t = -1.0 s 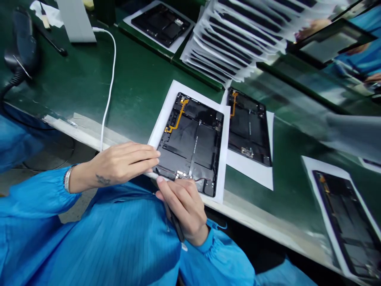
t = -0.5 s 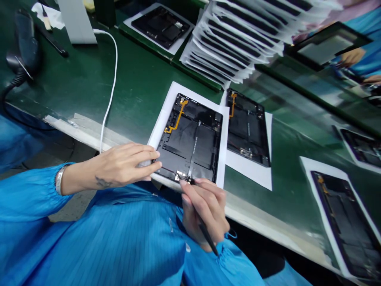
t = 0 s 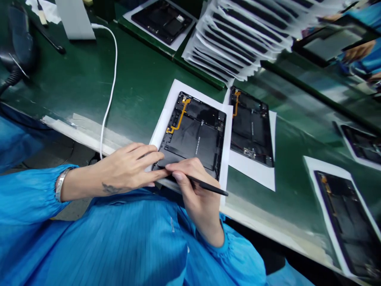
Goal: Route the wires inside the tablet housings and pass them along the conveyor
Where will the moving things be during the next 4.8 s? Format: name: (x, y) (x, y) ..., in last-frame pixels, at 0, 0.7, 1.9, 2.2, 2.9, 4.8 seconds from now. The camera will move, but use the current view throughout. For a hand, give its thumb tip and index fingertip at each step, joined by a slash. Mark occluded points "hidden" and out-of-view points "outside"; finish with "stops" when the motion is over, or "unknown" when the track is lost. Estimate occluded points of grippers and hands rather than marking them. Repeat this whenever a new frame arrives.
black tablet housing on white sheet: (193, 141) (193, 143) (194, 142) (194, 142) (191, 143) (167, 10)
black tweezers: (199, 184) (223, 214) (213, 221) (208, 221) (183, 201) hidden
left hand: (155, 178)/(168, 169) (156, 173)/(164, 168) (161, 174)/(171, 172) (155, 173)/(160, 175) (146, 170)/(146, 171) outside
right hand: (174, 169)/(166, 171) (191, 188)/(184, 187) (188, 195)/(179, 189) (184, 195)/(178, 188) (181, 185)/(173, 182) unknown

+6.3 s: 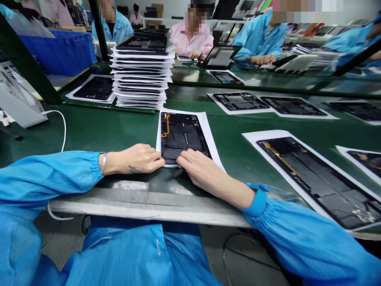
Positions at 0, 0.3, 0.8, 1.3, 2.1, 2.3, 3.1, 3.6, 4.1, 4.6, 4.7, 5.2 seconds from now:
black tablet housing on white sheet: (183, 138) (169, 165) (163, 167) (164, 171) stops
black tweezers: (176, 193) (165, 227) (158, 237) (153, 226) (149, 221) (147, 226) (144, 235) (145, 221) (147, 215) (142, 235) (141, 235) (138, 236)
left hand: (158, 158)/(154, 164) (128, 198)/(128, 202) (133, 196)/(131, 199) (136, 194)/(135, 199) (132, 197)/(133, 200) (130, 196)/(130, 199) (126, 207)/(128, 205) (127, 196)/(128, 197) (129, 199)/(132, 199) (127, 200)/(128, 201) (126, 202)/(128, 203) (116, 208)/(128, 198)
right hand: (188, 164)/(182, 169) (167, 204)/(164, 214) (150, 218)/(150, 222) (146, 204)/(140, 199) (138, 200)/(135, 208) (140, 203)/(133, 198) (142, 207)/(133, 204) (136, 201)/(132, 206) (134, 198)/(132, 205) (139, 209)/(132, 202) stops

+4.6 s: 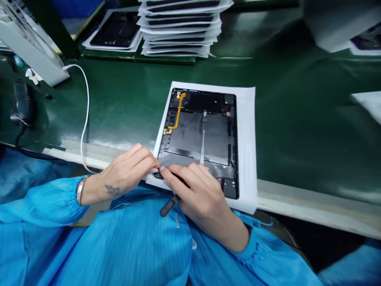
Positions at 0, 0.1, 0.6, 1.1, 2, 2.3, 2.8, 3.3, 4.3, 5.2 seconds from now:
black tablet housing on white sheet: (199, 141) (200, 141) (200, 141) (197, 144) (183, 134) (185, 133) (189, 135) (190, 139) (187, 134) (188, 135)
black tweezers: (173, 203) (172, 204) (168, 204) (178, 185) (179, 181) (183, 188) (195, 209) (216, 244) (207, 187) (206, 193)
left hand: (156, 169)/(157, 169) (155, 170)/(156, 171) (144, 174)/(158, 167) (148, 177)/(157, 172) (159, 178)/(168, 156) (158, 178)/(167, 156) (157, 178)/(166, 153) (146, 176)/(158, 168) (157, 177)/(171, 168) (152, 176)/(161, 170)
right hand: (170, 179)/(161, 171) (172, 180)/(161, 170) (170, 181)/(159, 170) (173, 189)/(166, 156) (172, 178)/(161, 171) (163, 180)/(164, 182) (167, 178)/(164, 176) (187, 225)/(170, 183) (178, 176)/(168, 176) (175, 179)/(169, 181)

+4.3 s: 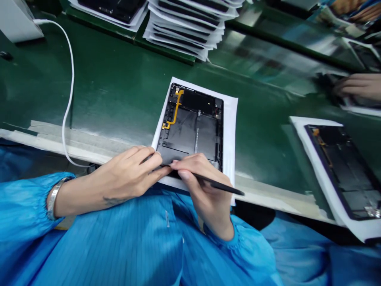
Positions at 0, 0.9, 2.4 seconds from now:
black tablet housing on white sheet: (192, 131) (193, 132) (197, 142)
black tweezers: (211, 183) (209, 189) (173, 197)
left hand: (155, 172)/(170, 163) (150, 170)/(159, 164) (146, 168)/(149, 172)
right hand: (181, 171)/(173, 171) (178, 174)/(172, 176) (185, 179)/(173, 185)

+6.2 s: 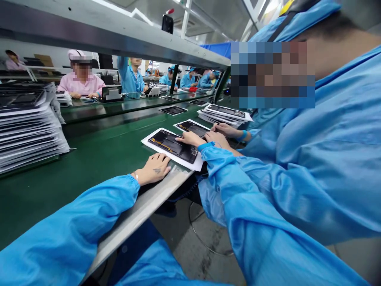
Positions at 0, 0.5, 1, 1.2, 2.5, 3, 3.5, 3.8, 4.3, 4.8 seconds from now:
black tablet housing on white sheet: (174, 146) (177, 145) (121, 151) (114, 148) (109, 154) (99, 156) (79, 202) (77, 207) (74, 207) (78, 209)
black tweezers: hidden hidden (128, 134) (120, 133) (119, 174) (104, 179) (79, 258) (65, 279) (70, 260) outside
left hand: (170, 169)/(170, 161) (170, 165)/(168, 157) (100, 183)/(107, 174) (79, 188)/(85, 181) (84, 180)/(92, 175) (87, 162)/(89, 165) (32, 246)/(35, 238) outside/(11, 250) (11, 284)/outside outside/(10, 278)

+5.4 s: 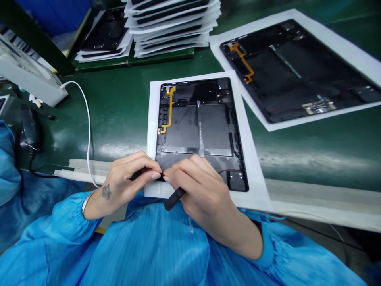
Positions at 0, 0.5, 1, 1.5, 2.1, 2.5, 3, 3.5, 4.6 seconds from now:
black tablet housing on white sheet: (198, 133) (198, 134) (196, 136) (187, 134) (178, 134) (176, 133) (178, 134) (182, 135) (181, 138)
black tweezers: (176, 197) (169, 203) (167, 203) (183, 198) (185, 178) (182, 178) hidden hidden (214, 238)
left hand: (159, 172)/(160, 174) (150, 173)/(157, 171) (139, 178)/(153, 169) (146, 183)/(159, 176) (159, 180)/(166, 153) (160, 180)/(165, 153) (159, 181)/(165, 153) (151, 178)/(154, 156) (143, 180)/(160, 174)
right hand: (174, 175)/(167, 181) (171, 180)/(159, 173) (169, 181)/(158, 175) (171, 204)/(164, 150) (184, 177)/(160, 171) (180, 179)/(162, 172) (167, 187)/(162, 177) (178, 176)/(165, 162) (195, 195)/(172, 187)

